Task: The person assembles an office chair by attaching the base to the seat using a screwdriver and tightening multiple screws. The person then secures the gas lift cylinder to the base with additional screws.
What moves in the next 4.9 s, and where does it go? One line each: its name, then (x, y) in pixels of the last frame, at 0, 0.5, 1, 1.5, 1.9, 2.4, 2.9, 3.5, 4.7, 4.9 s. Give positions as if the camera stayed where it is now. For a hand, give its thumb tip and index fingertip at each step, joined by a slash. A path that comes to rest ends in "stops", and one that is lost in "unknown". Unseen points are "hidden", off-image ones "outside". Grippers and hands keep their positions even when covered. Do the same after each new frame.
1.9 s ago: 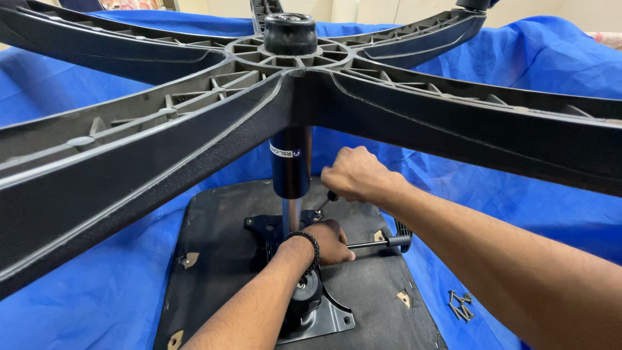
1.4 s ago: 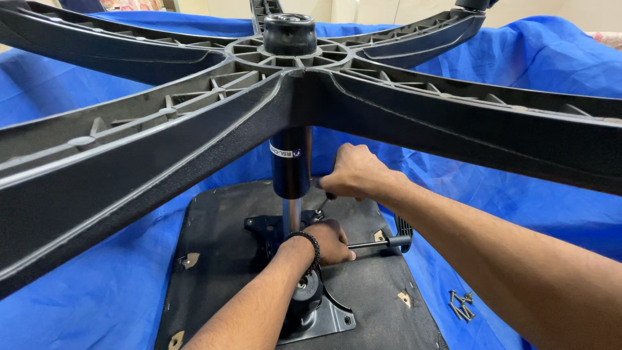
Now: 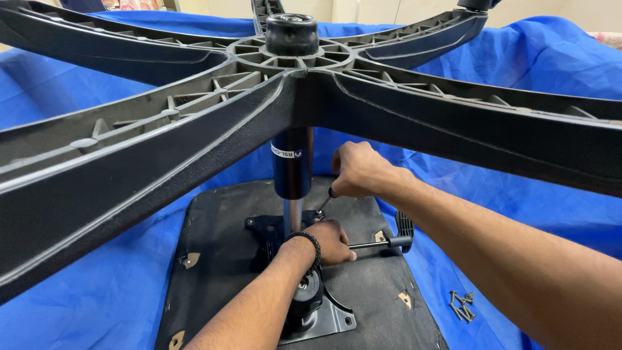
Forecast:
right hand: (341, 188)/(345, 183) (335, 186)/(341, 183) (341, 186)/(343, 179) (337, 183)/(342, 176) (338, 189)/(344, 180) (340, 181)/(340, 177) (342, 182)/(339, 175) (341, 182)/(347, 178) (340, 175)/(353, 184) (343, 184)/(341, 177)

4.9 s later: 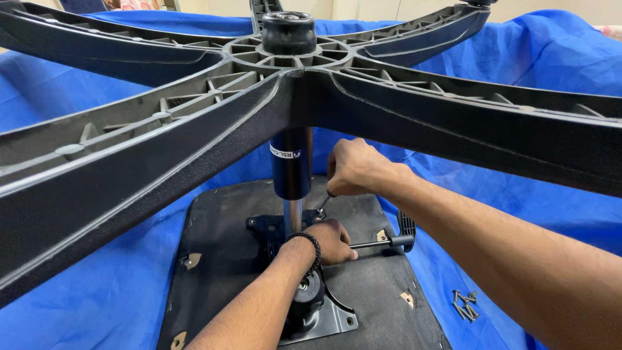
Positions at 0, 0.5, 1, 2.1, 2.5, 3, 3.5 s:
left hand: (353, 258)/(346, 249) (352, 259)/(345, 249) (352, 258)/(346, 250) (353, 257)/(345, 248) (354, 256)/(347, 248) (352, 234)/(336, 213) (351, 237)/(326, 199)
right hand: (343, 186)/(341, 179) (343, 183)/(355, 185) (335, 175)/(348, 184) (339, 181)/(350, 178) (321, 167)/(350, 185) (340, 175)/(356, 190) (341, 173)/(358, 191)

